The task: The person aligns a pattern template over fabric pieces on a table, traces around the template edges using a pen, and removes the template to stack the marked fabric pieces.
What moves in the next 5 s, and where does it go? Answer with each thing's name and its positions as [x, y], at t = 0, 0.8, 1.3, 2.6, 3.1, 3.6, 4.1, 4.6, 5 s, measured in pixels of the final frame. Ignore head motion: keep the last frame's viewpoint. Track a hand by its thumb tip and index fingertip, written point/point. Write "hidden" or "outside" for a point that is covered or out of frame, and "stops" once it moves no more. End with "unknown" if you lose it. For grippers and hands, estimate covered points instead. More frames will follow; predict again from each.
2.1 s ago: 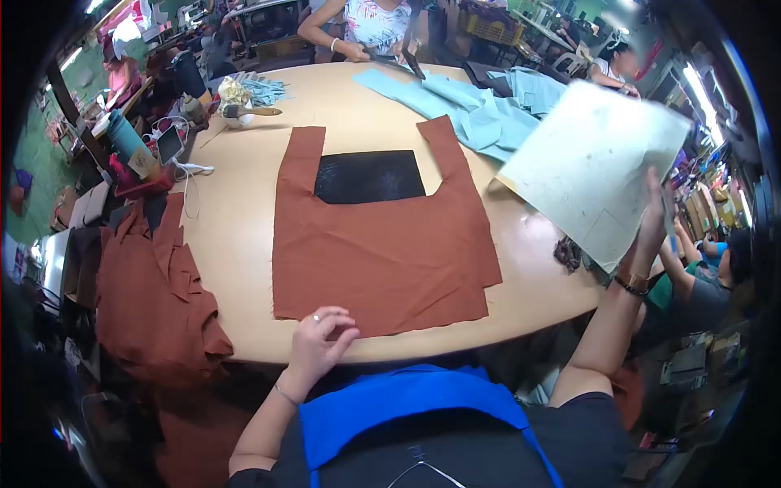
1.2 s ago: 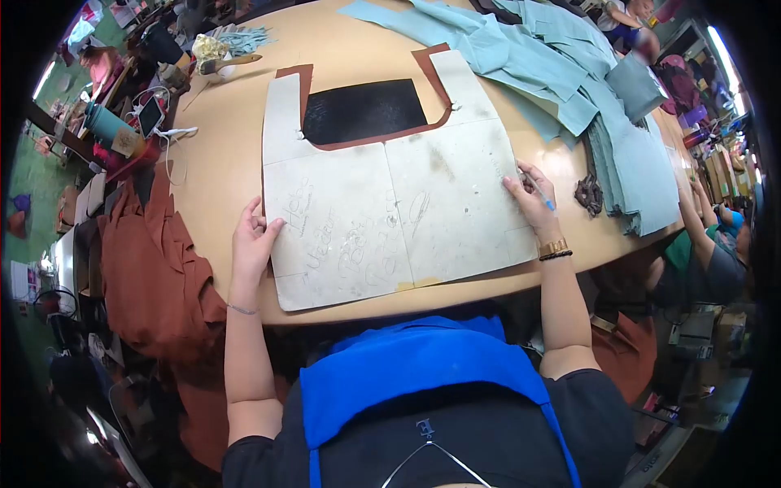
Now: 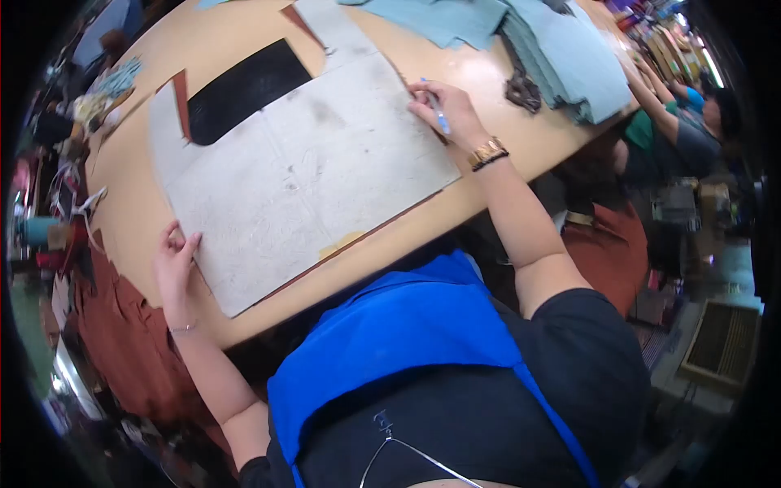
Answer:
blue ballpoint pen: [437, 110] [450, 105] [442, 108] [289, 84] [388, 84] [440, 116] [440, 114] [437, 118] [447, 118]
left hand: [197, 236]/[178, 222] [202, 236]/[181, 225] [201, 236]/[181, 222] [258, 147]/[245, 122] [223, 198]/[197, 177] [224, 261]/[183, 245] stops
right hand: [412, 108]/[416, 93] [416, 102]/[417, 87] [417, 104]/[418, 91] [267, 100]/[271, 99] [369, 74]/[368, 65] [417, 117]/[421, 96] [419, 117]/[422, 96] [416, 122]/[418, 101] [420, 119]/[422, 95]

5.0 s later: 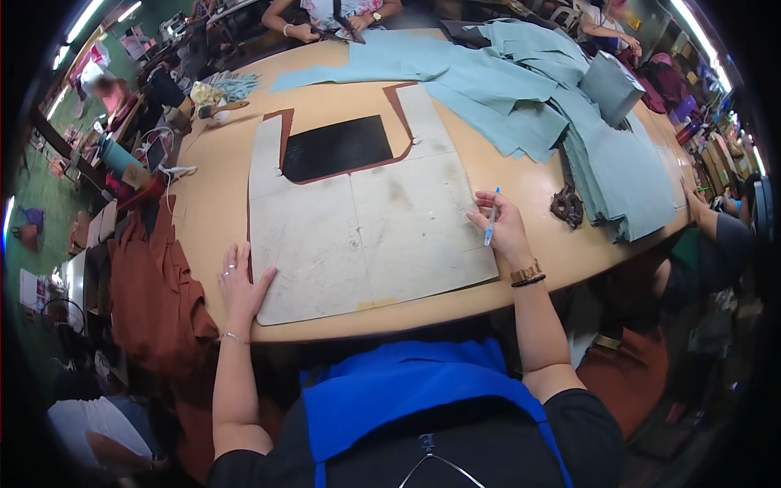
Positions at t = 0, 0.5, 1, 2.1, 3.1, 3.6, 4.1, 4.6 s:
white cardboard pattern template: [364, 232] [359, 234] [361, 233] [350, 239] [357, 232] [350, 230] [337, 232] [330, 235]
blue ballpoint pen: [492, 218] [487, 219] [483, 212] [493, 214] [377, 155] [374, 161] [311, 148] [301, 155]
left hand: [273, 271]/[246, 244] [270, 268]/[246, 244] [268, 264]/[246, 241] [253, 258]/[246, 242] [333, 194]/[325, 175] [318, 208]/[303, 189] [320, 209]/[297, 183] [319, 208]/[292, 182]
right hand: [469, 214]/[476, 194] [466, 216]/[473, 200] [473, 211]/[476, 199] [474, 208]/[478, 197] [354, 162]/[357, 163] [352, 167]/[354, 166] [290, 160]/[294, 160] [282, 168]/[285, 167]

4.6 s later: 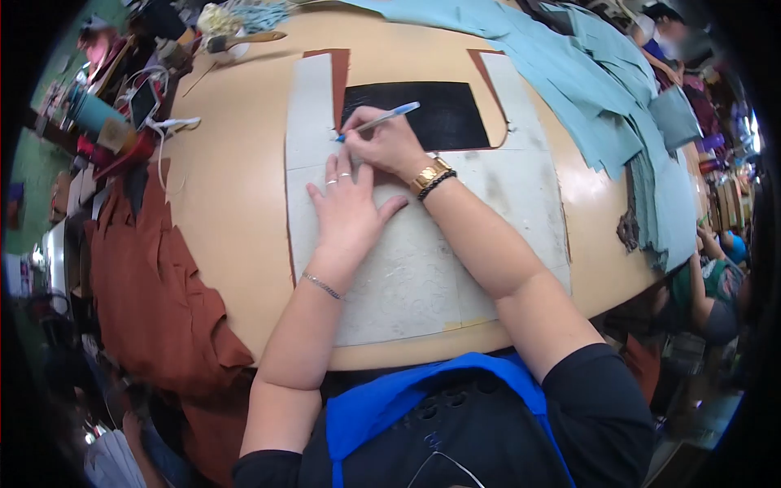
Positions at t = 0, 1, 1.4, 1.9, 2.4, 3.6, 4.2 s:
white cardboard pattern template: [421, 244] [432, 233] [436, 229] [456, 251] [592, 183] [609, 190] [609, 190]
blue ballpoint pen: [378, 121] [546, 133] [569, 141] [600, 216] [666, 271] [553, 237] [555, 238]
rust-brown fabric piece: [339, 76] [339, 76] [339, 76] [339, 76] [426, 241] outside outside
right hand: [348, 136]/[349, 134] [524, 131]/[524, 134] [548, 127]/[544, 127] [579, 203]/[577, 193] [668, 242]/[678, 239] [537, 220]/[534, 207] [537, 221]/[538, 209]

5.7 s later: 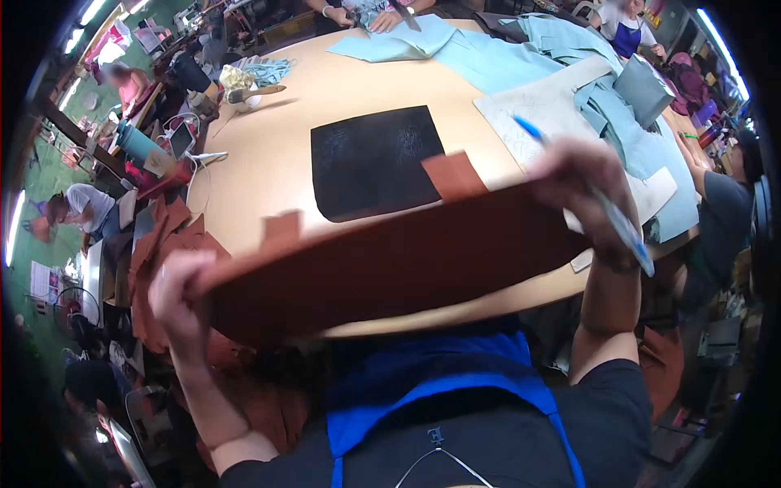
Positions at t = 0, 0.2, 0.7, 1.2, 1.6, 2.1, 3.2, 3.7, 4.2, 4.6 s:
white cardboard pattern template: [555, 122] [555, 122] [555, 122] [555, 122] [555, 122] [603, 211] [452, 188] [397, 235] [398, 236] [403, 233]
blue ballpoint pen: [592, 195] [499, 92] [575, 81] [520, 255] [548, 284] hidden [654, 136] [529, 211] [525, 215] [525, 207]
rust-brown fabric piece: [390, 262] [393, 218] [380, 31] [401, 213] [407, 232] [421, 230] [441, 114] stops
left hand: [216, 267]/[211, 259] [254, 147]/[251, 143] [244, 95]/[241, 84] [324, 291]/[333, 279] [327, 318]/[335, 306] [335, 320]/[339, 313] [304, 186]/[326, 168] [315, 255]/[299, 232] [331, 486]/outside [344, 328]/[342, 296]
right hand: [524, 196]/[521, 183] [466, 85]/[464, 79] [545, 44]/[539, 30] [507, 248]/[506, 242] [524, 280]/[535, 261] [623, 214]/[624, 216] [597, 74]/[571, 64] [503, 199]/[508, 178] [502, 199]/[511, 174] [502, 204]/[515, 181]

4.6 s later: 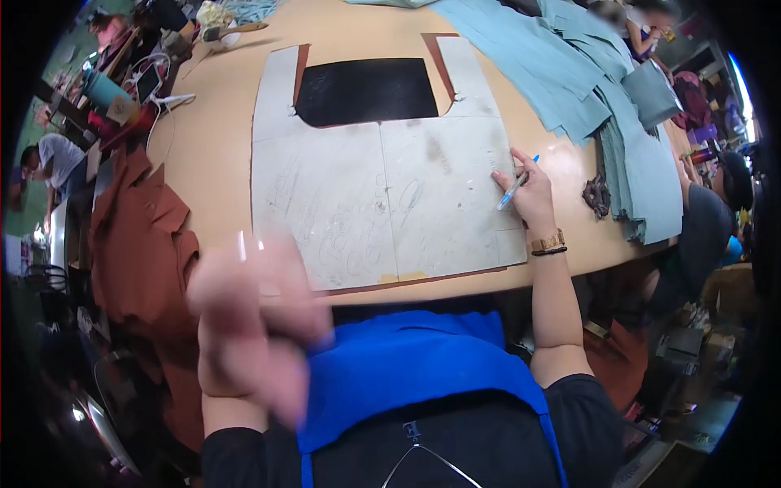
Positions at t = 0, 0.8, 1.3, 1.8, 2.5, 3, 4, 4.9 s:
blue ballpoint pen: [517, 183] [515, 176] [527, 181] [526, 185] [524, 179] [523, 180] [537, 173] [420, 119]
left hand: [320, 334]/[317, 291] [281, 191]/[249, 165] [267, 187]/[250, 164] [265, 185]/[251, 166] [270, 189]/[250, 167] [267, 189]/[251, 164] [281, 174]/[258, 152] [357, 152]/[345, 130]
right hand: [494, 175]/[510, 153] [493, 175]/[511, 155] [509, 174]/[513, 159] [509, 170]/[514, 157] [513, 166]/[516, 155] [511, 167]/[515, 157] [531, 146]/[525, 145] [394, 120]/[399, 122]

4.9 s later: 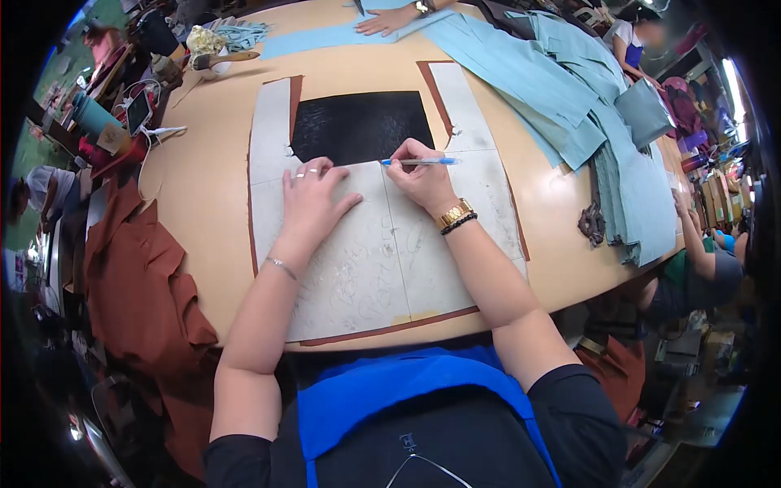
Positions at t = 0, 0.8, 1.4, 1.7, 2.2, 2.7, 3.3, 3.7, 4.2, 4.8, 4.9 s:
white cardboard pattern template: [390, 238] [378, 242] [366, 240] [383, 239] [391, 230] [388, 231] [363, 243] [359, 243] [377, 254] [381, 241] [385, 238]
blue ballpoint pen: [419, 161] [354, 133] [326, 139] [396, 120] [491, 135] [493, 130] [324, 139] [342, 125] [326, 136] [424, 149] [485, 181]
left hand: [355, 197]/[342, 173] [342, 211]/[313, 173] [342, 210]/[309, 167] [311, 182]/[303, 170] [308, 177]/[303, 171] [303, 174]/[298, 172] [306, 176]/[261, 149] [252, 153]/[255, 145] [220, 173]/[262, 187] [217, 166]/[261, 166] [238, 160]/[255, 168]
right hand: [392, 162]/[397, 164] [322, 142]/[323, 144] [300, 150]/[302, 150] [365, 124]/[367, 125] [466, 131]/[467, 136] [470, 124]/[469, 126] [302, 152]/[306, 150] [312, 129]/[311, 128] [301, 150]/[303, 149] [403, 130]/[395, 130] [472, 159]/[468, 156]

